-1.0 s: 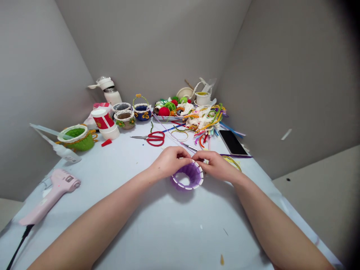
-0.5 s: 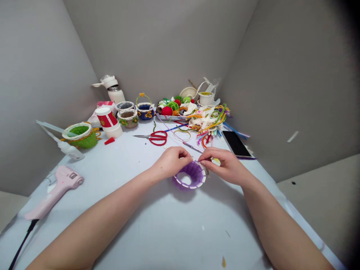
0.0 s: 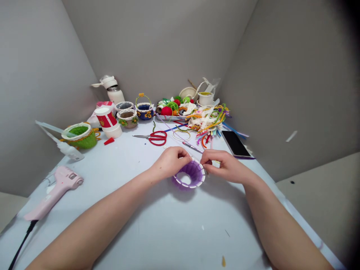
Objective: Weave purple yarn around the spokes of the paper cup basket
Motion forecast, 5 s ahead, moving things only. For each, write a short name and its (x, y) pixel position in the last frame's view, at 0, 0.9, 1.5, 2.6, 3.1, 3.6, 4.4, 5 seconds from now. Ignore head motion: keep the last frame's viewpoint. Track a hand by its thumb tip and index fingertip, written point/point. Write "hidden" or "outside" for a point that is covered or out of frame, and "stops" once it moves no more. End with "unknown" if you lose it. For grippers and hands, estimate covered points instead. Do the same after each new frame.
purple woven paper cup basket: (188, 174) (184, 172) (172, 164) (162, 172) (169, 181) (170, 183) (171, 185) (174, 182)
purple yarn strand: (198, 160) (184, 148) (197, 149) hidden (198, 162) (202, 153) (211, 133) (207, 186)
left hand: (190, 159)/(189, 161) (186, 155)/(182, 157) (171, 150)/(168, 153) (165, 154)/(163, 155) (172, 164)/(171, 167) (170, 164)/(171, 168) (175, 166)/(173, 169) (177, 164)/(174, 167)
right hand: (205, 166)/(204, 170) (194, 163)/(192, 168) (206, 152)/(203, 152) unknown

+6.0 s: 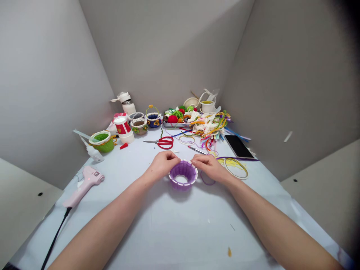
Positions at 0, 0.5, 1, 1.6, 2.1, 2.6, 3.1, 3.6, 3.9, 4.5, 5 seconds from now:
purple woven paper cup basket: (183, 175) (184, 178) (184, 179) (187, 181) (187, 180) (189, 179) (189, 179) (188, 175) (190, 176) stops
purple yarn strand: (206, 182) (203, 181) (203, 179) (204, 175) (198, 159) stops
left hand: (181, 160)/(179, 164) (188, 157)/(184, 161) (187, 164)/(187, 166) (189, 164)/(188, 167) (189, 164)/(188, 166) (186, 163)/(186, 165) (188, 164)/(188, 167) (186, 160)/(186, 163) (186, 161)/(187, 163) (192, 163)/(190, 166) (191, 163)/(190, 165)
right hand: (192, 163)/(194, 171) (190, 163)/(195, 173) (193, 163)/(195, 170) (197, 167)/(196, 170) (201, 165)/(197, 169) (197, 167)/(195, 171) (195, 168)/(193, 172) (198, 164)/(195, 168) (197, 163)/(198, 168) (201, 164)/(199, 167) (203, 165)/(201, 169)

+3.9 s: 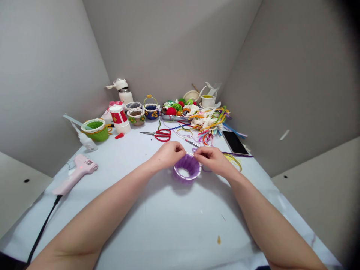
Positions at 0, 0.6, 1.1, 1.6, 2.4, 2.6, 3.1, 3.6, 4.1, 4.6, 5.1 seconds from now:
left hand: (184, 153)/(184, 155) (189, 156)/(188, 158) (188, 156)/(187, 158) (188, 156)/(186, 158) (184, 155)/(184, 157) (184, 155)/(184, 157) (190, 156)/(189, 159) stops
right hand: (195, 156)/(195, 161) (198, 157)/(196, 160) (201, 158)/(198, 161) (200, 161)/(199, 165) (196, 157)/(192, 162) (196, 158)/(194, 163) (199, 157)/(195, 160) (199, 160)/(197, 163) (202, 160)/(200, 163) (199, 162)/(198, 166) (196, 160)/(196, 165)

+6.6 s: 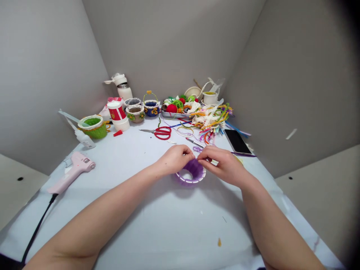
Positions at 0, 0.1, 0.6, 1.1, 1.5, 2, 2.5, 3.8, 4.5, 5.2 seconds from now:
purple woven paper cup basket: (191, 172) (191, 172) (191, 172) (193, 171) (193, 174) (193, 174) (192, 173) (196, 168) (190, 171) (174, 157)
purple yarn strand: (197, 150) (197, 150) (198, 151) (202, 149) (201, 151) (200, 150) (201, 149) (210, 148) (206, 154) (203, 143)
left hand: (193, 156)/(193, 159) (193, 156)/(193, 159) (193, 156)/(193, 159) (199, 157)/(203, 160) (197, 161)/(199, 163) (197, 160)/(198, 162) (196, 160)/(196, 161) (176, 157)/(174, 135) (190, 191)/(183, 158) (175, 166)/(173, 150)
right hand: (201, 161)/(199, 164) (201, 162)/(200, 165) (208, 159)/(203, 164) (207, 159)/(202, 165) (207, 160)/(202, 164) (203, 162)/(202, 166) (204, 159)/(199, 161) (209, 141)/(202, 143) (203, 146)/(196, 146) (193, 161)/(189, 145)

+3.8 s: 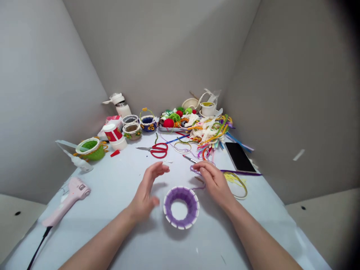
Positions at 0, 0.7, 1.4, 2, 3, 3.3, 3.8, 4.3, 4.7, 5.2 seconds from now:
purple woven paper cup basket: (181, 208) (179, 204) (160, 191) (173, 182) (174, 187) stops
purple yarn strand: (199, 180) (196, 187) (191, 169) stops
left hand: (157, 198)/(162, 164) (180, 228)/(175, 186) (160, 203)/(164, 177) (181, 199)/(172, 172) (182, 203)/(174, 174) (182, 203)/(174, 174) (182, 204)/(172, 173) (180, 196)/(179, 189) (178, 196)/(181, 193) (178, 199)/(179, 192)
right hand: (201, 168)/(194, 169) (195, 173)/(188, 171) (181, 194)/(178, 173) (190, 192)/(189, 182) (184, 195)/(182, 193) (186, 196)/(185, 197) (185, 196)/(184, 197) (186, 194)/(181, 192) (185, 196)/(181, 196) (184, 197)/(182, 197)

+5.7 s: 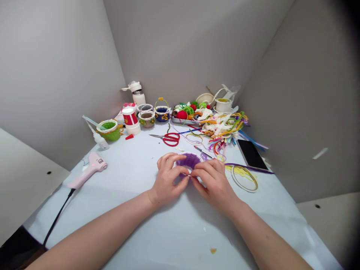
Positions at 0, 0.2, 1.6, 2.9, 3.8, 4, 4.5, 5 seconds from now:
left hand: (186, 176)/(188, 175) (186, 176)/(189, 176) (184, 176)/(186, 175) (191, 178)/(192, 177) (194, 181)/(196, 179) (197, 179)/(198, 178) (198, 176)/(198, 177) (193, 177)/(195, 175)
right hand: (194, 177)/(191, 176) (193, 177)/(191, 177) (192, 177)/(193, 177) (196, 178)/(196, 179) (201, 179)/(200, 181) (203, 177)/(202, 179) (203, 176)/(203, 178) (201, 177)/(200, 176)

